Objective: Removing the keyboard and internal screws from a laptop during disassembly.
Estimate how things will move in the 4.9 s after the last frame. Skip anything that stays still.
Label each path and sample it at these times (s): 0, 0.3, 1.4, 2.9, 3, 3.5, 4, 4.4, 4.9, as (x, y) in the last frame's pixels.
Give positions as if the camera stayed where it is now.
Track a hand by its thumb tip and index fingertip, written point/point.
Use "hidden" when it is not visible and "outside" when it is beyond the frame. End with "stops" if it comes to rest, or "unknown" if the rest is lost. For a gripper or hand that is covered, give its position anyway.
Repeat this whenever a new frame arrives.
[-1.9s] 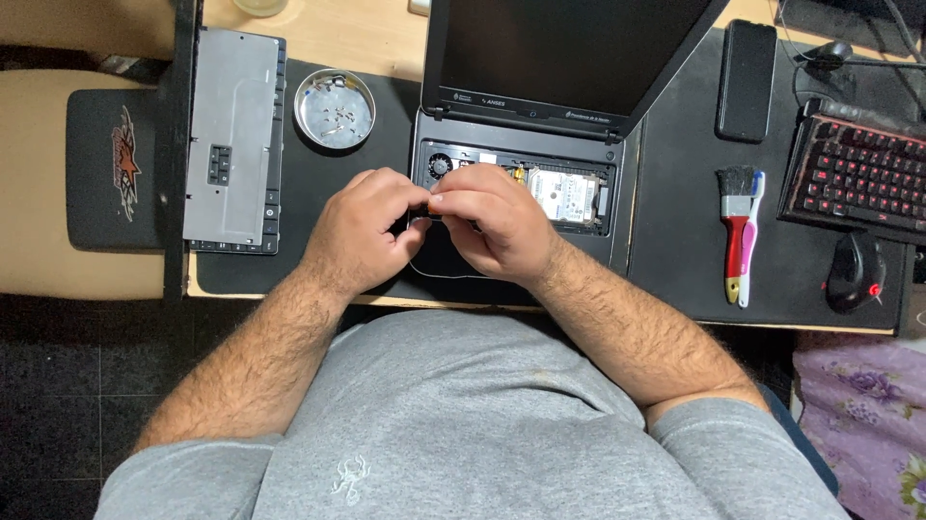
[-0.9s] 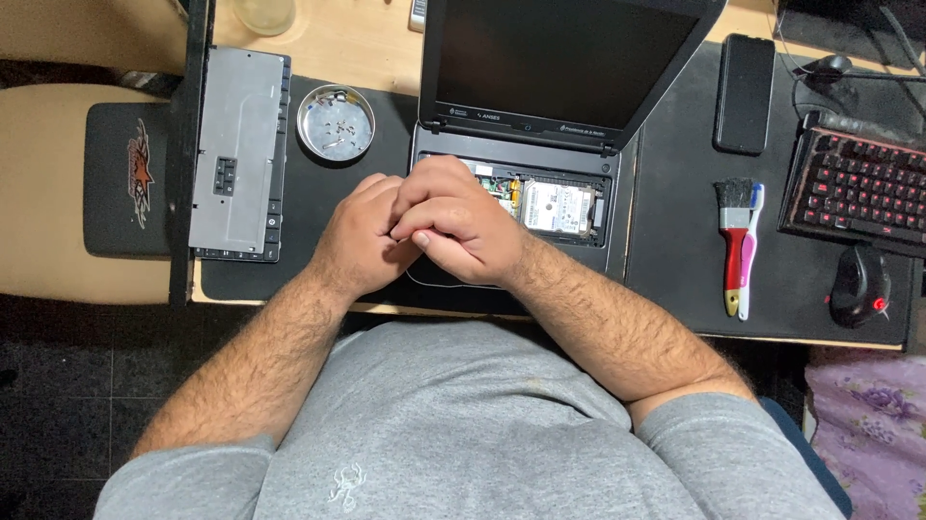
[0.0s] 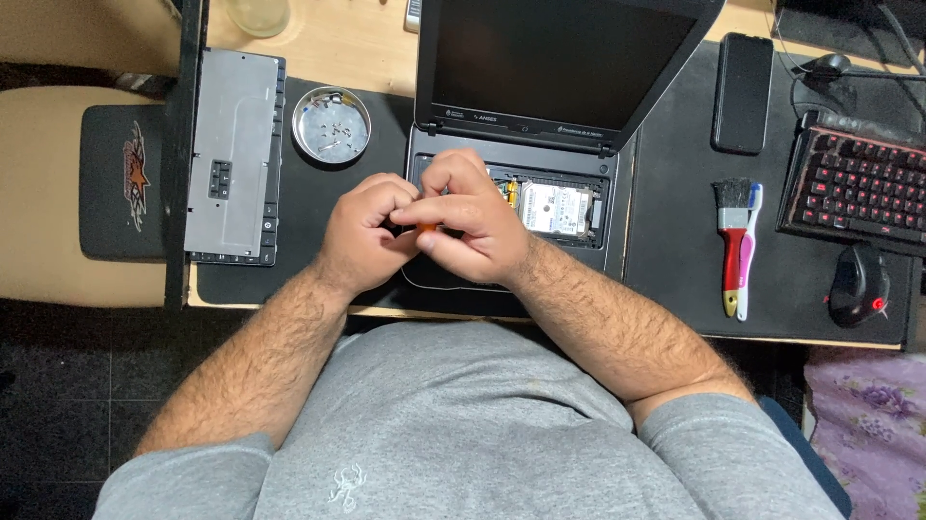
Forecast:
orange-handled screwdriver: (425, 228) (418, 222) (426, 215) (469, 152) (463, 152) (455, 159) (450, 159) stops
left hand: (432, 223)/(409, 223) (441, 221)/(421, 218) (429, 222)/(419, 215) (324, 142)/(317, 147) (327, 138)/(318, 145) (443, 416)/(488, 377) (402, 515)/outside (349, 310)/(418, 347) (336, 459)/(451, 477)
right hand: (413, 236)/(394, 219) (416, 226)/(404, 206) (421, 219)/(396, 200) (481, 155)/(476, 122) (471, 158)/(465, 127) (450, 164)/(446, 132) (442, 167)/(438, 127) stops

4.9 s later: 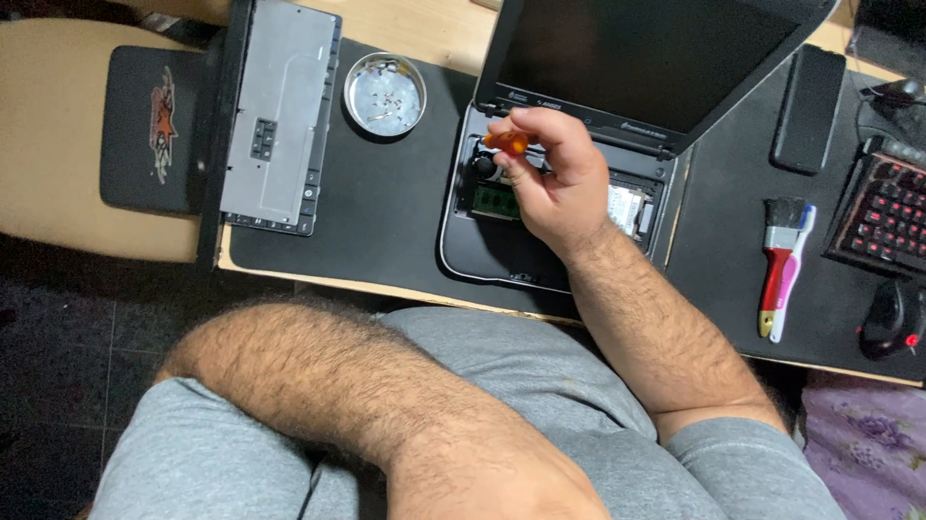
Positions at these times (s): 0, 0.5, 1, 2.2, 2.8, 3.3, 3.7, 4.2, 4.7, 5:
orange-handled screwdriver: (506, 143) (486, 117) (504, 116) (493, 127) (495, 125) (496, 124) (498, 124) (481, 133) stops
left hand: (426, 463)/(516, 484) outside (453, 127)/(465, 111) (501, 141)/(487, 130) (478, 138)/(487, 127) (482, 137)/(488, 128) (483, 137)/(491, 127) (476, 140)/(488, 137) (479, 147)/(473, 128) (477, 151)/(471, 137)
right hand: (496, 152)/(511, 111) (470, 130)/(494, 104) (488, 126)/(497, 97) (491, 129)/(496, 109) (498, 127)/(497, 109) (502, 126)/(500, 109) (495, 127)/(500, 107) (489, 135)/(483, 121) (492, 131)/(478, 114) (480, 152)/(479, 119)

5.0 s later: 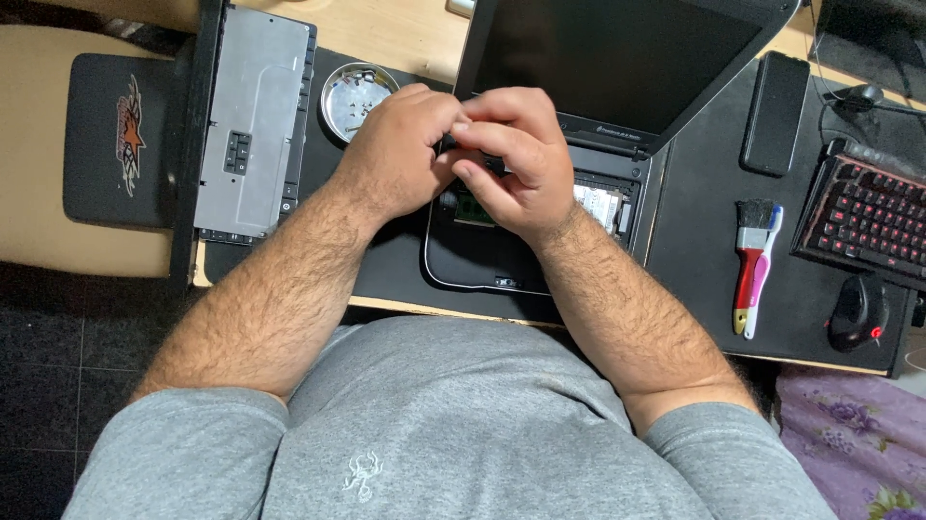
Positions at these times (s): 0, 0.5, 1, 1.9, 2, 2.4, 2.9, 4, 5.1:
orange-handled screwdriver: (456, 144) (468, 142) (470, 140) (468, 145) (467, 145) (471, 144) (476, 146) (502, 134) (516, 138)
left hand: (456, 158)/(450, 144) (463, 153)/(455, 143) (466, 151)/(458, 145) (461, 159)/(463, 154) (462, 157)/(460, 151) (467, 154)/(456, 156) (463, 157)/(458, 140) (429, 144)/(445, 135) (337, 76)/(343, 81)
right hand: (460, 162)/(457, 129) (463, 157)/(461, 122) (472, 150)/(459, 117) (480, 143)/(459, 132) (473, 152)/(459, 128) (474, 146)/(459, 116) (462, 149)/(456, 117) (505, 145)/(505, 110) (510, 149)/(523, 115)

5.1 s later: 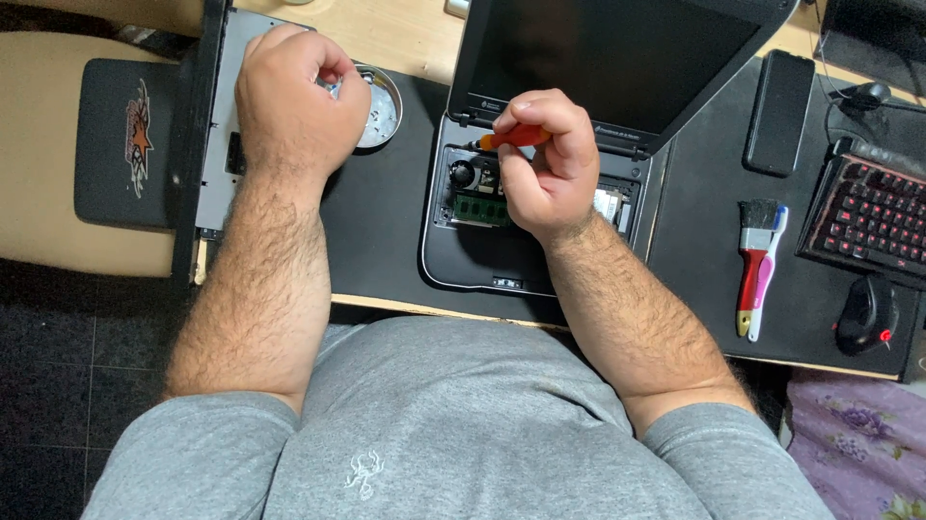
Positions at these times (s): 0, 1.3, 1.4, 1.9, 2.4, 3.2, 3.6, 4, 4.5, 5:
orange-handled screwdriver: (512, 139) (559, 163) (558, 165) (545, 165) (542, 168) (543, 174) (546, 175) stops
left hand: (337, 79)/(343, 83) (460, 158)/(468, 160) (460, 160)/(468, 161) (526, 186)/(538, 164) (548, 175)/(538, 166) (546, 178)/(534, 172) (533, 181)/(545, 173) (536, 185)/(539, 177) (536, 184)/(548, 177) (541, 194)/(551, 172)
right hand: (506, 149)/(517, 116) (540, 163)/(550, 143) (539, 165)/(549, 145) (561, 158)/(539, 139) (557, 169)/(535, 143) (544, 178)/(545, 166) (561, 179)/(553, 171) (561, 171)/(552, 160) (573, 169)/(555, 159) (568, 173)/(554, 161)

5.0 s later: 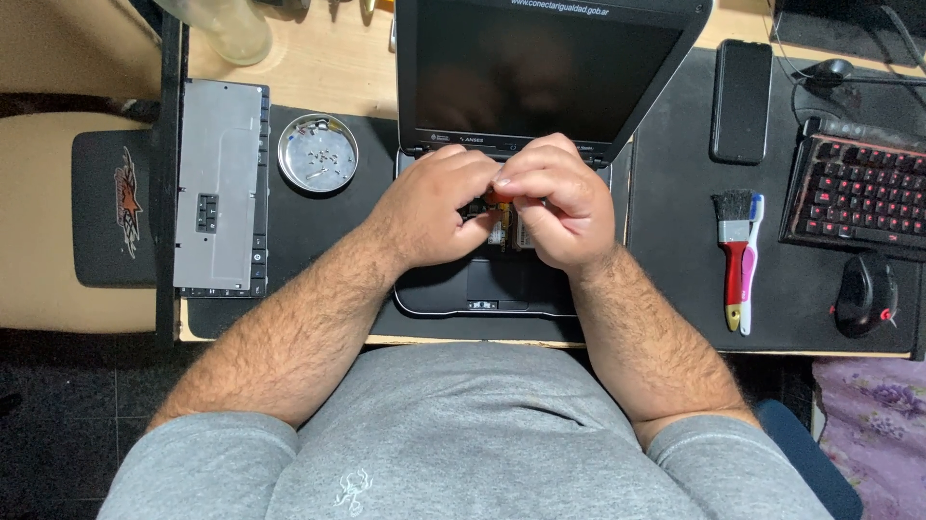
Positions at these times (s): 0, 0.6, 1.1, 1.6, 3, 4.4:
orange-handled screwdriver: (499, 196) (501, 196) (504, 194) (519, 189) (559, 190) (660, 184)
left hand: (499, 215)/(504, 193) (496, 209)/(493, 199) (500, 205)/(496, 195) (463, 184)/(470, 183) (306, 155)/(305, 156) (406, 198)/(369, 88)
right hand: (511, 197)/(494, 188) (504, 204)/(493, 190) (510, 198)/(494, 183) (505, 191)/(503, 165) (564, 185)/(565, 163) (670, 140)/(665, 123)

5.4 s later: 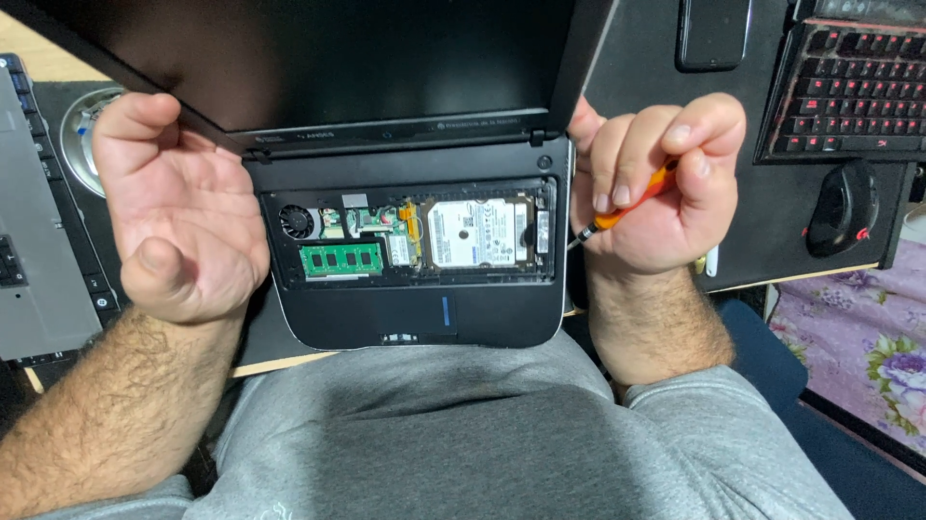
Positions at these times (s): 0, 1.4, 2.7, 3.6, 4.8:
orange-handled screwdriver: (629, 199) (590, 154) (427, 207) (429, 205) (419, 210)
open black laptop: (405, 150) (404, 131) (380, 170) (376, 169) (382, 183)
left hand: (163, 248)/(156, 108) (203, 222)/(193, 81) (110, 234)/(195, 102) (82, 226)/(182, 81) (192, 290)/(117, 148)
right hand: (686, 151)/(673, 152) (622, 96)/(613, 93) (412, 221)/(432, 187) (416, 222)/(437, 195) (408, 206)/(405, 196)

